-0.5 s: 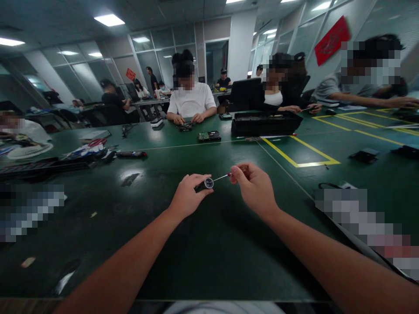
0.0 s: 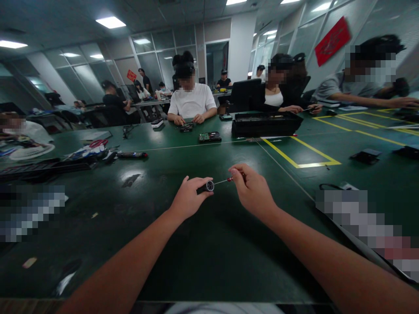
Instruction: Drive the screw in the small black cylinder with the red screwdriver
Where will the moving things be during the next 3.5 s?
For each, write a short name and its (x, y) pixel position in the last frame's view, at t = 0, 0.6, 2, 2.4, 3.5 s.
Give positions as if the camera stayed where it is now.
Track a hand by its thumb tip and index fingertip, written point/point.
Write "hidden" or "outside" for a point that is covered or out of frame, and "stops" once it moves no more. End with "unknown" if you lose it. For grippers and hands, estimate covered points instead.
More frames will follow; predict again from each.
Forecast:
small black cylinder with silver rim: (206, 188) (205, 185) (206, 188) (206, 187) (197, 177)
left hand: (210, 192)/(213, 179) (209, 188)/(211, 175) (210, 192)/(213, 178) (210, 192)/(213, 179) (201, 178)/(200, 167)
right hand: (231, 171)/(227, 174) (236, 166)/(234, 168) (234, 169)/(233, 170) (235, 169)/(233, 171) (233, 170)/(232, 165)

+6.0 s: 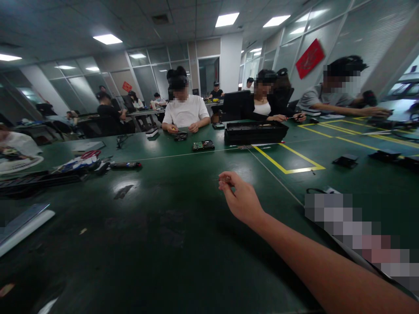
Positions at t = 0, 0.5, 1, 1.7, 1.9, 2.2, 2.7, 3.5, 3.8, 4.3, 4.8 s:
red screwdriver: (226, 181) (226, 182) (224, 184) (220, 190) (222, 189) (220, 186) (222, 188) (220, 190) (221, 189) (219, 187) (225, 182)
small black cylinder with silver rim: hidden hidden (80, 206) (198, 192) stops
right hand: (222, 183)/(218, 178) (221, 183)/(218, 178) (218, 187)/(212, 179) (212, 194)/(217, 194) (221, 188)/(218, 185) (223, 184)/(221, 180) (217, 185)/(225, 192) (218, 185)/(216, 188) (221, 185)/(216, 182) (221, 185)/(220, 183) (231, 172)/(227, 178)

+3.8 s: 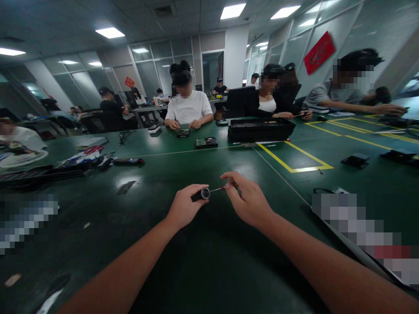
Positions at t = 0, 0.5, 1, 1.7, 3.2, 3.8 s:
red screwdriver: (225, 187) (223, 185) (229, 180) (226, 185) (230, 174) (233, 178)
small black cylinder with silver rim: (202, 194) (200, 193) (201, 192) (202, 193) (198, 187) hidden
left hand: (206, 200)/(210, 186) (206, 199)/(208, 185) (206, 197)/(209, 183) (207, 199)/(210, 185) (201, 190)/(203, 178) (224, 200)/(224, 195)
right hand: (225, 183)/(219, 179) (225, 183)/(224, 180) (235, 170)/(232, 176) (228, 179)/(226, 181) (232, 174)/(230, 170) (226, 179)/(223, 172)

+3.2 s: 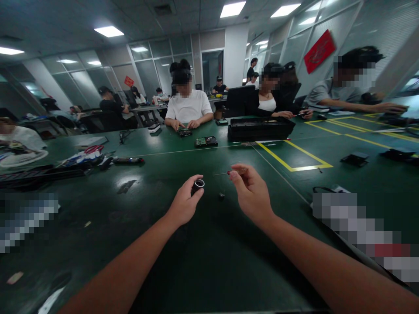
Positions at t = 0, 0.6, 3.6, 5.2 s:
left hand: (201, 189)/(203, 177) (224, 199)/(223, 194) unknown
right hand: (231, 173)/(230, 168) (226, 178)/(223, 171) (221, 180)/(218, 180) (220, 181)/(217, 181)

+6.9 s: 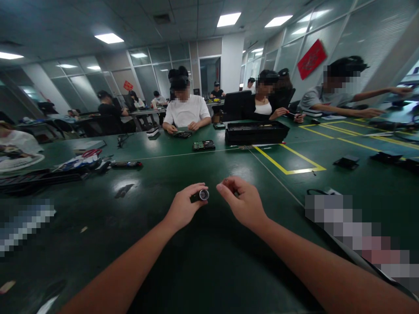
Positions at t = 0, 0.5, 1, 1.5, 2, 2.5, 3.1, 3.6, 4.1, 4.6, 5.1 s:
right hand: (218, 186)/(220, 190) (221, 184)/(219, 182) (221, 187)/(219, 185) (217, 186)/(216, 190) (223, 187)/(217, 181) (220, 185)/(216, 183) (226, 178)/(224, 173) (227, 175)/(225, 180) (223, 184)/(220, 181) stops

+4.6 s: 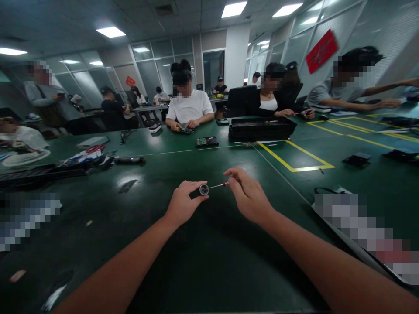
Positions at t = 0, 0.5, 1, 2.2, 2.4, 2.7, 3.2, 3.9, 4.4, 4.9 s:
red screwdriver: (225, 184) (223, 182) (229, 178) (226, 186) (225, 185) (233, 179) (228, 180) (227, 184) stops
right hand: (230, 178)/(223, 176) (228, 178)/(226, 176) (235, 169)/(231, 174) (229, 178)/(223, 180) (228, 180)/(225, 175) (238, 166)/(234, 175) (232, 170)/(228, 177) (229, 175)/(226, 179) (230, 178)/(226, 171) (227, 177)/(226, 177)

